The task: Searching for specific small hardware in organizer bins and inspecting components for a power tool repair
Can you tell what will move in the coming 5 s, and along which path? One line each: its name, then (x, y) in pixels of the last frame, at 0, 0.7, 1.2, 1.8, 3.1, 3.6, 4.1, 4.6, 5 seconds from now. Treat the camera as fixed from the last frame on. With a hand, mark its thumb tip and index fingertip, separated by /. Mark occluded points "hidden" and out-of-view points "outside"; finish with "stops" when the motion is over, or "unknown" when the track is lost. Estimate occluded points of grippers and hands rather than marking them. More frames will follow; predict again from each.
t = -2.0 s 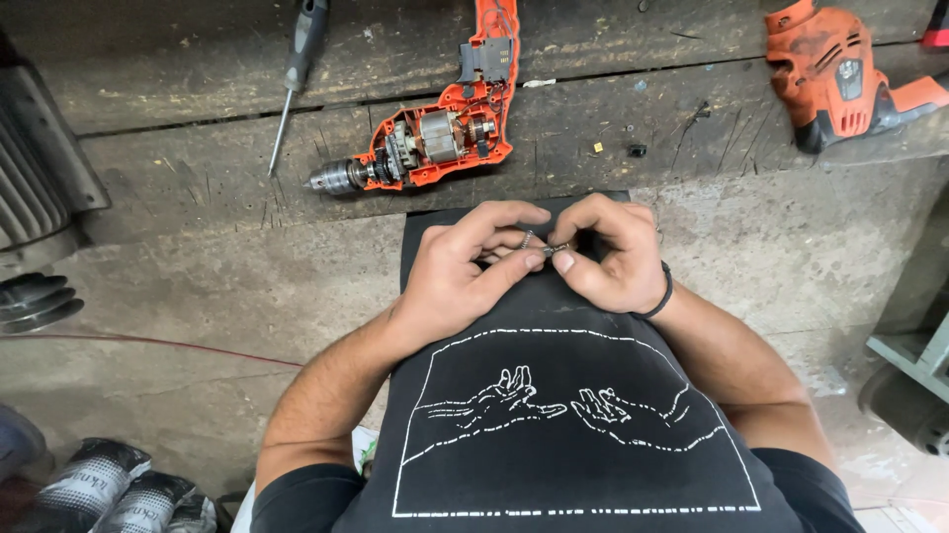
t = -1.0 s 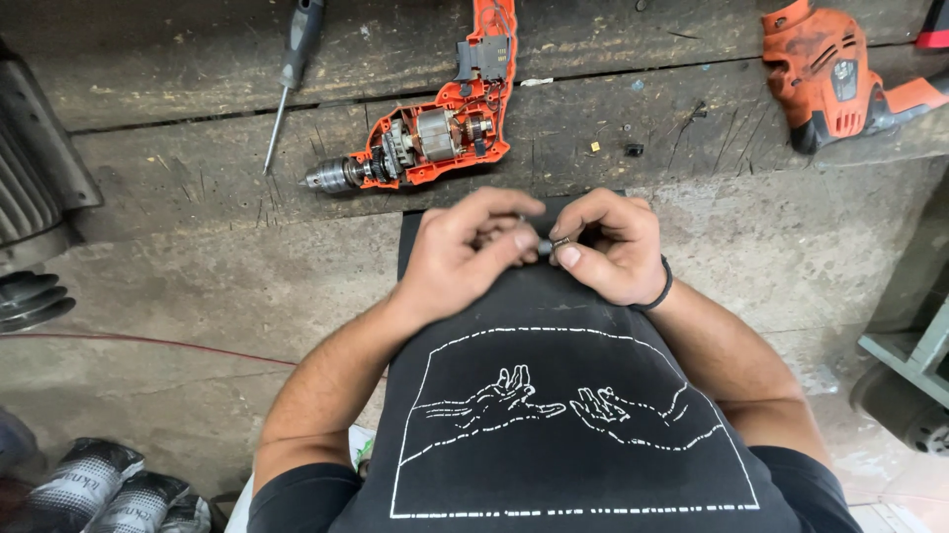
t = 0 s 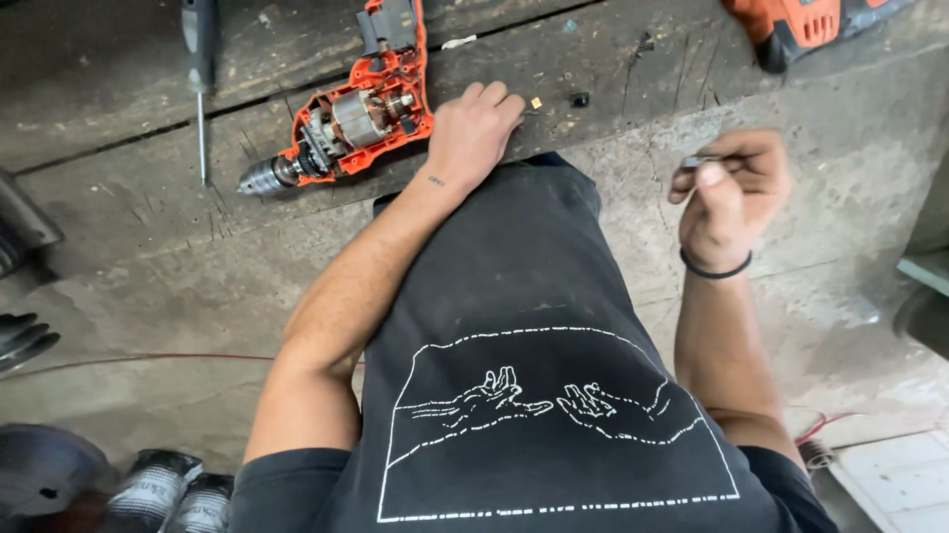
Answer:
small grey carbon brush: (694, 161) (539, 239) (504, 176) (472, 118) (472, 118) (472, 118) (472, 118) (472, 118) hidden
small metal spring: hidden (510, 224) (481, 215) hidden hidden hidden hidden hidden hidden
left hand: (518, 115)/(507, 117) (510, 223)/(521, 204) (472, 209)/(480, 172) (454, 201)/(444, 150) (476, 222)/(480, 179) (480, 227)/(491, 181) (464, 225)/(468, 178) (411, 240)/(410, 200) (403, 245)/(391, 209)
right hand: (708, 166)/(718, 154) (546, 238)/(546, 223) (505, 162)/(501, 149) (497, 198)/(495, 152) (464, 229)/(461, 202) (457, 232)/(456, 210) (448, 237)/(448, 207) (392, 249)/(386, 228) (377, 258)/(363, 241)

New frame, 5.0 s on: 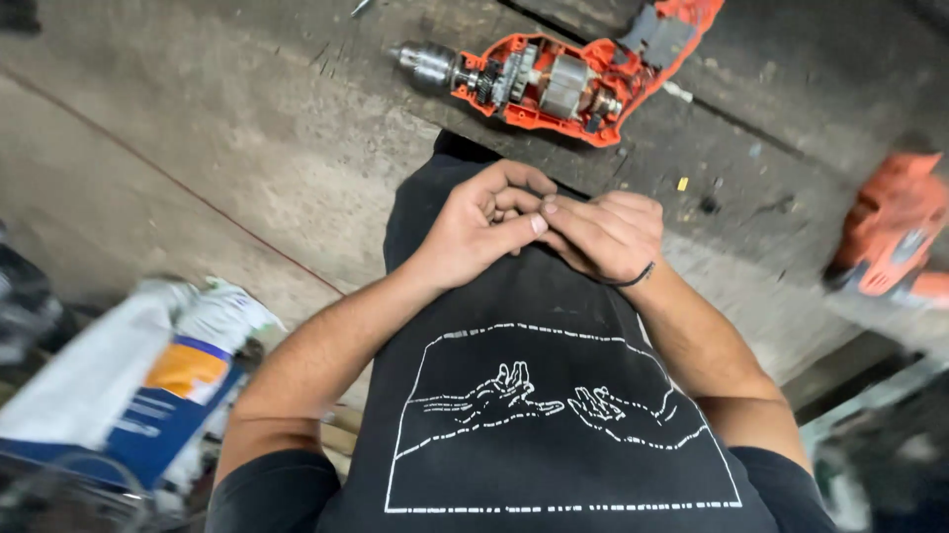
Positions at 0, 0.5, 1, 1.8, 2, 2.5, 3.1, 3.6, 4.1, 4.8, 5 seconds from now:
left hand: (539, 221)/(548, 182) (476, 243)/(470, 207) (226, 270)/(218, 242) outside outside outside outside outside outside outside outside
right hand: (542, 227)/(540, 204) (461, 264)/(453, 233) (190, 287)/(180, 268) outside outside outside outside outside outside outside outside

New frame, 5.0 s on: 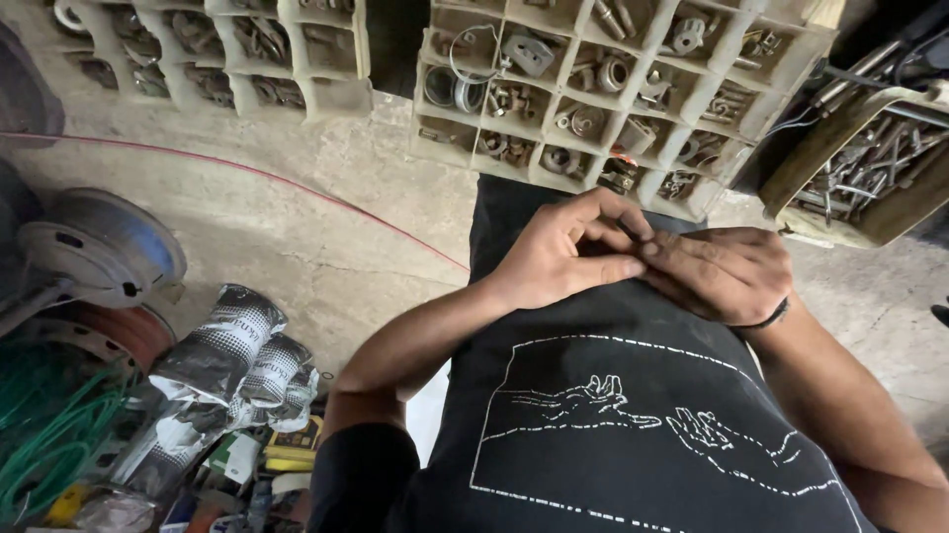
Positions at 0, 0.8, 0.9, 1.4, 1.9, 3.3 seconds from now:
small brownish roll with white and orange tail: (635, 138) (635, 138) (635, 138) (635, 138) (648, 140) (766, 146)
left hand: (640, 269)/(642, 231) (620, 245)/(629, 214) (577, 224)/(587, 203) (423, 197)/(438, 173) (467, 189)/(478, 181) (585, 175)/(576, 199)
right hand: (645, 273)/(652, 253) (644, 256)/(651, 233) (651, 246)/(658, 224) (662, 185)/(665, 165) (629, 166)/(668, 136) (778, 166)/(771, 152)

